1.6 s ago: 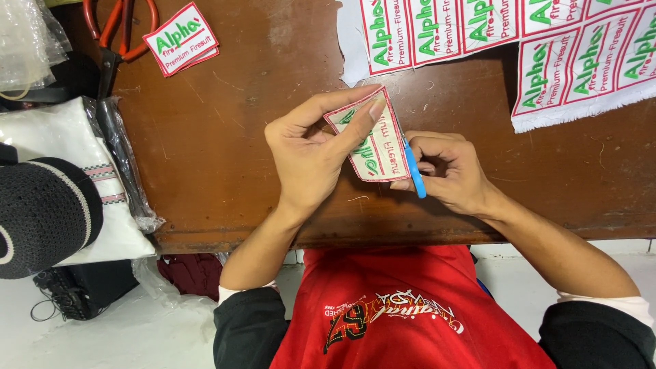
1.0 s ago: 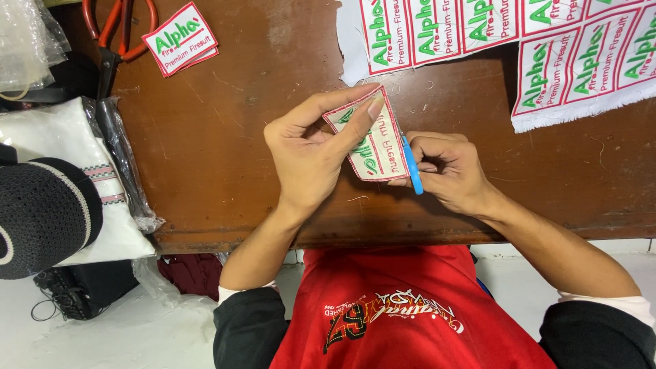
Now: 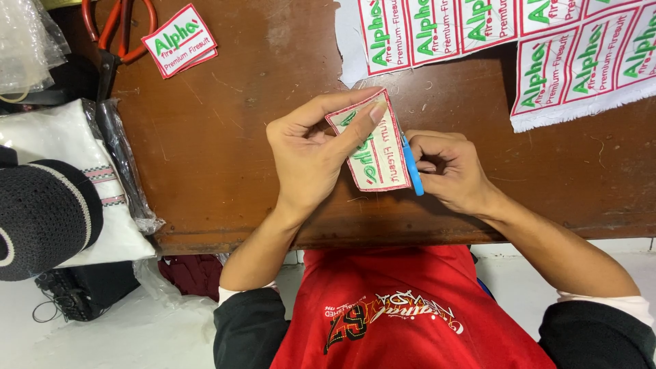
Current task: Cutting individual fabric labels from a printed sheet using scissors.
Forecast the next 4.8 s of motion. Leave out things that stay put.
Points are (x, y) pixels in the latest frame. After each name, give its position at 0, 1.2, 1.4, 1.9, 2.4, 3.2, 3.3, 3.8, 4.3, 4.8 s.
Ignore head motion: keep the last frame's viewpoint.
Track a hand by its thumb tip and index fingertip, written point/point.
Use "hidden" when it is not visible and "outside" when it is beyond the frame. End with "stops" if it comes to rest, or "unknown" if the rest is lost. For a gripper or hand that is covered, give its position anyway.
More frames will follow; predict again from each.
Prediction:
red-bordered Alpha fabric label: (372, 140) (375, 141) (373, 139) (375, 141) (375, 139) (362, 120) (361, 121) (362, 120) (357, 116) (362, 121)
left hand: (380, 112)/(373, 91) (383, 114)/(375, 94) (378, 112)/(372, 92) (383, 114)/(377, 97) (382, 112)/(375, 93) (374, 114)/(362, 91) (372, 111)/(362, 94) (375, 109)/(364, 94) (367, 104)/(358, 88) (382, 123)/(362, 62)

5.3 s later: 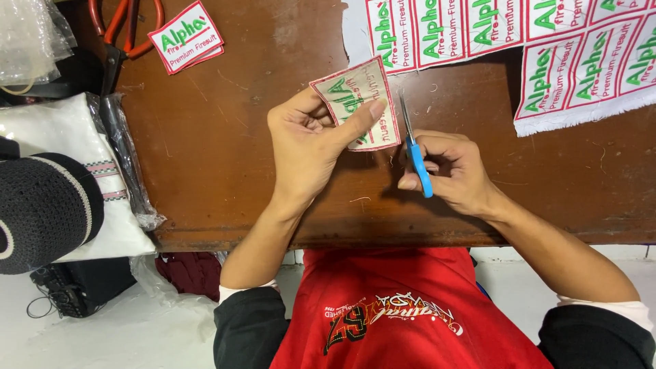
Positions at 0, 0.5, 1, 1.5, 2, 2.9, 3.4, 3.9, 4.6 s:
red-bordered Alpha fabric label: (360, 106) (367, 107) (368, 108) (366, 107) (365, 106) (358, 89) stops

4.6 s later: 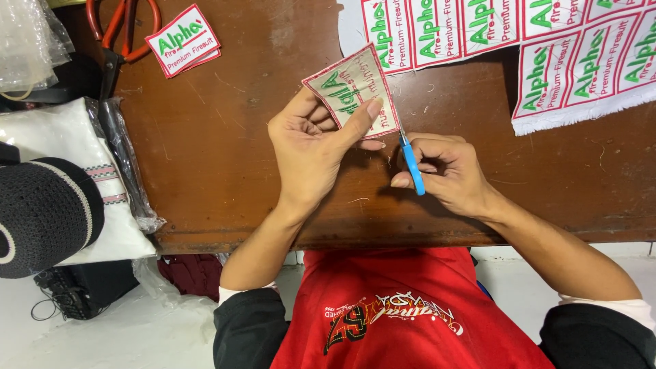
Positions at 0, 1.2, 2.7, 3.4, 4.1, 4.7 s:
red-bordered Alpha fabric label: (354, 94) (360, 81) (370, 123) (368, 132) stops
left hand: (375, 108)/(361, 86) (383, 119)/(360, 82) (383, 110)/(335, 40) (379, 115)/(367, 94) stops

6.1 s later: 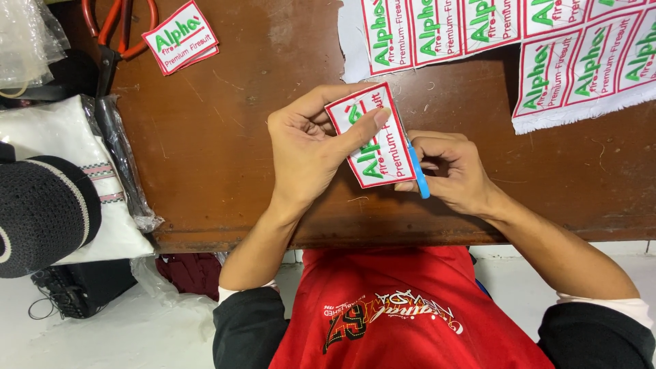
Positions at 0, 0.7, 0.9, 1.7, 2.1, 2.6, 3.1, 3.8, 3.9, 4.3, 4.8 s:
left hand: (384, 116)/(374, 94) (387, 119)/(377, 97) (387, 119)/(377, 97) (388, 120)/(377, 99) (386, 119)/(376, 96) (378, 111)/(374, 106) stops
right hand: (393, 186)/(411, 180) (395, 179)/(427, 176) (394, 182)/(425, 176) (397, 173)/(428, 175) (394, 178)/(424, 176) (397, 174)/(426, 176) (398, 172)/(424, 178) (395, 178)/(425, 176) (396, 176)/(426, 174) stops

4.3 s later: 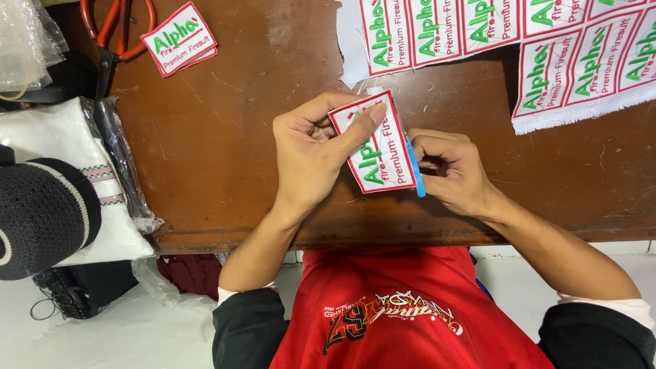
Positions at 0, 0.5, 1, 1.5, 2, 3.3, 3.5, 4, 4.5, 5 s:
red-bordered Alpha fabric label: (374, 141) (375, 142) (374, 140) (373, 141) (373, 141) (342, 113) (341, 111) (368, 126) (376, 142) (391, 141)
small blue-handled scissors: (411, 151) (411, 152) (410, 149) (410, 150) (410, 151) (427, 111) (434, 106) (459, 98) (507, 72) (454, 82)
left hand: (379, 112)/(374, 109) (377, 112)/(375, 109) (377, 110)/(375, 106) (378, 110)/(373, 108) (378, 112)/(375, 109) (350, 93)/(341, 74) (347, 89)/(338, 70) (381, 105)/(362, 55) (405, 131)/(390, 79) (418, 134)/(424, 112)
right hand: (395, 174)/(426, 178) (397, 174)/(426, 177) (397, 171)/(423, 179) (396, 172)/(425, 178) (396, 175)/(426, 177) (402, 144)/(412, 154) (406, 144)/(422, 144) (425, 140)/(457, 130) (457, 109)/(494, 107) (426, 118)/(468, 121)

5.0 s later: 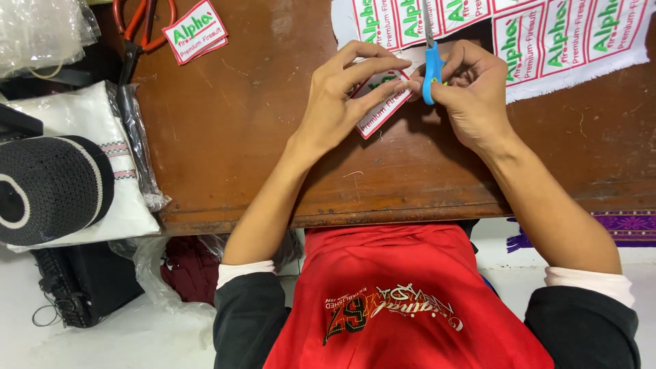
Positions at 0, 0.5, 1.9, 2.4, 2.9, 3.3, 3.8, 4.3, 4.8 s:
red-bordered Alpha fabric label: (379, 100) (384, 105) (358, 97) (357, 93) (390, 98) (391, 97) (375, 88) (349, 75) (350, 80)
small blue-handled scissors: (432, 49) (434, 49) (392, 98) (405, 86) (417, 70) (419, 69) (414, 72) (410, 75) (408, 78)
left hand: (400, 84)/(404, 63) (390, 69)/(394, 66) (362, 56)/(363, 59) (355, 48)/(357, 56) (355, 46)/(356, 49) (364, 72)/(345, 99) (370, 65)/(365, 40) (353, 54)/(362, 44) (356, 62)/(361, 39)
right hand: (411, 85)/(447, 83) (414, 86)/(449, 82) (408, 117)/(427, 112) (420, 112)/(435, 106) (409, 100)/(442, 99) (408, 99)/(443, 99) (401, 103)/(430, 97) (425, 92)/(445, 83) (420, 92)/(447, 86)

